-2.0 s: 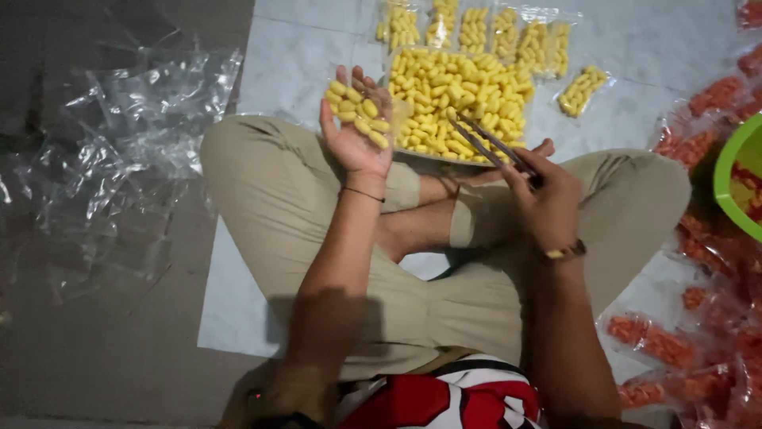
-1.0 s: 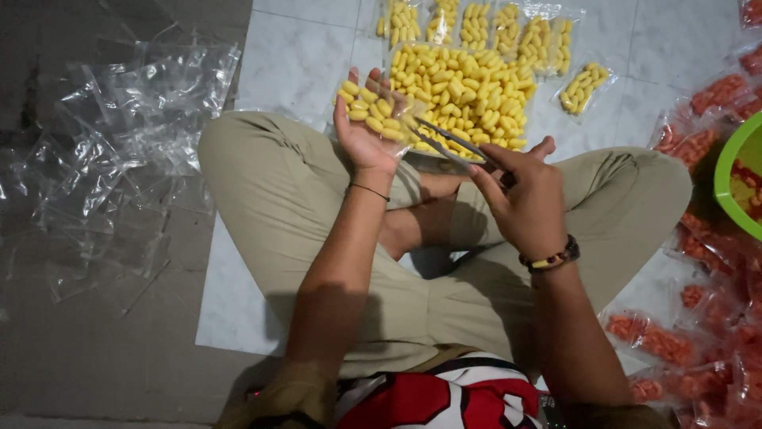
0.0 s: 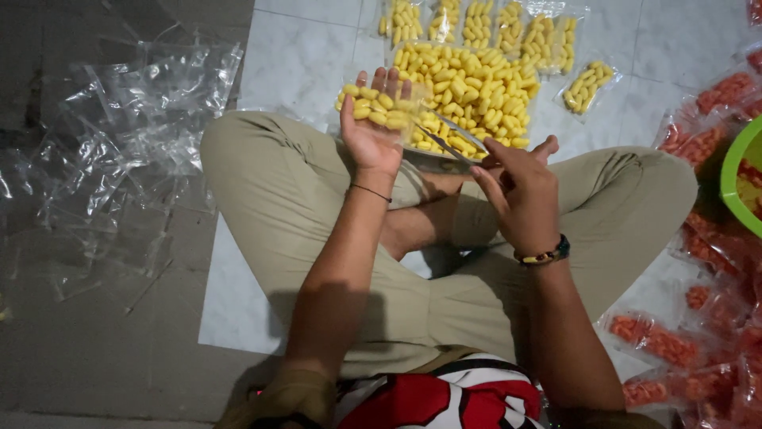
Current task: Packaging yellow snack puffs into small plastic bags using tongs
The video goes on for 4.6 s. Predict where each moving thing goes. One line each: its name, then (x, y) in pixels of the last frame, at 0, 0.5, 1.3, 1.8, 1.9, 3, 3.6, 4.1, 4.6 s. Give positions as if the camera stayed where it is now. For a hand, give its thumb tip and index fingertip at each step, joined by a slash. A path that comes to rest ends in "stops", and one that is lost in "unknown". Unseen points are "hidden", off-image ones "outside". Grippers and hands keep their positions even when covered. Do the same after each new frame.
small clear bag of yellow puffs: (380, 110) (388, 104) (431, 139) (472, 155) (463, 166) (456, 174) (454, 172) (463, 175) (456, 172)
metal tongs: (458, 142) (491, 100) (476, 108) stops
left hand: (349, 95)/(363, 76) (355, 91)/(382, 75) (401, 110)/(439, 120) (453, 138)/(444, 123) (468, 156)/(464, 132) (457, 148)/(456, 136) (461, 144)/(461, 137) (467, 145)/(468, 139) (455, 138)/(456, 134)
right hand: (474, 170)/(483, 142) (500, 131)/(516, 100) (454, 153)/(457, 135) (503, 133)/(506, 133) (485, 142)/(488, 141) (476, 146)/(475, 138) stops

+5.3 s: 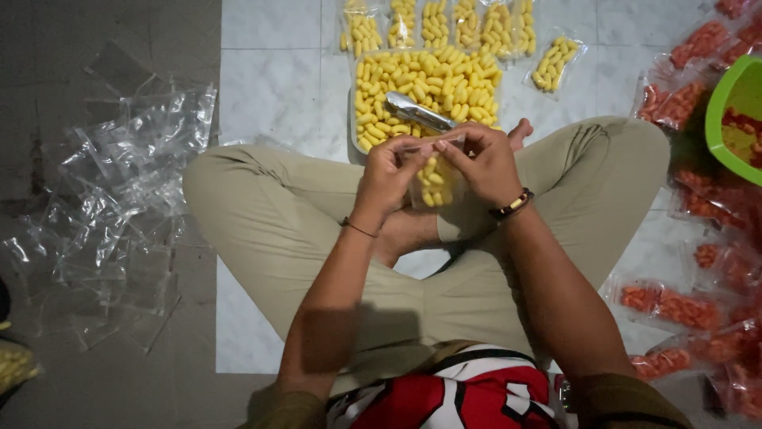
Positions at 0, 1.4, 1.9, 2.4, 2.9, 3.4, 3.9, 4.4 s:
small clear bag of yellow puffs: (435, 176) (428, 172) (425, 165) (434, 164) (431, 151) (427, 134) (429, 129) (425, 102)
left hand: (429, 153)/(430, 146) (428, 145)/(430, 141) (415, 137)/(420, 134) (421, 146)/(423, 130) (435, 151)/(425, 134) (438, 150)/(425, 139) (429, 141)/(426, 132) (431, 148)/(422, 133)
right hand: (437, 145)/(437, 139) (437, 147)/(441, 140) (447, 139)/(448, 135) (454, 132)/(455, 133) (444, 136)/(448, 130) (440, 143)/(444, 140) (444, 136)/(442, 134) (441, 143)/(443, 132)

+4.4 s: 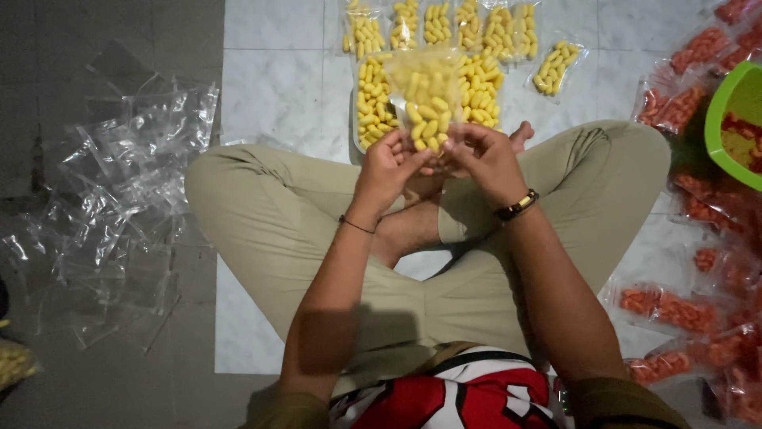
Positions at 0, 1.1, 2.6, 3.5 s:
small clear bag of yellow puffs: (427, 104) (429, 100) (430, 101) (460, 63)
left hand: (433, 150)/(424, 135) (428, 147)/(418, 127) (428, 146)/(423, 134) (402, 133)/(411, 122)
right hand: (443, 145)/(445, 134) (442, 149)/(441, 142) (443, 142)/(442, 145) (486, 104)/(477, 108)

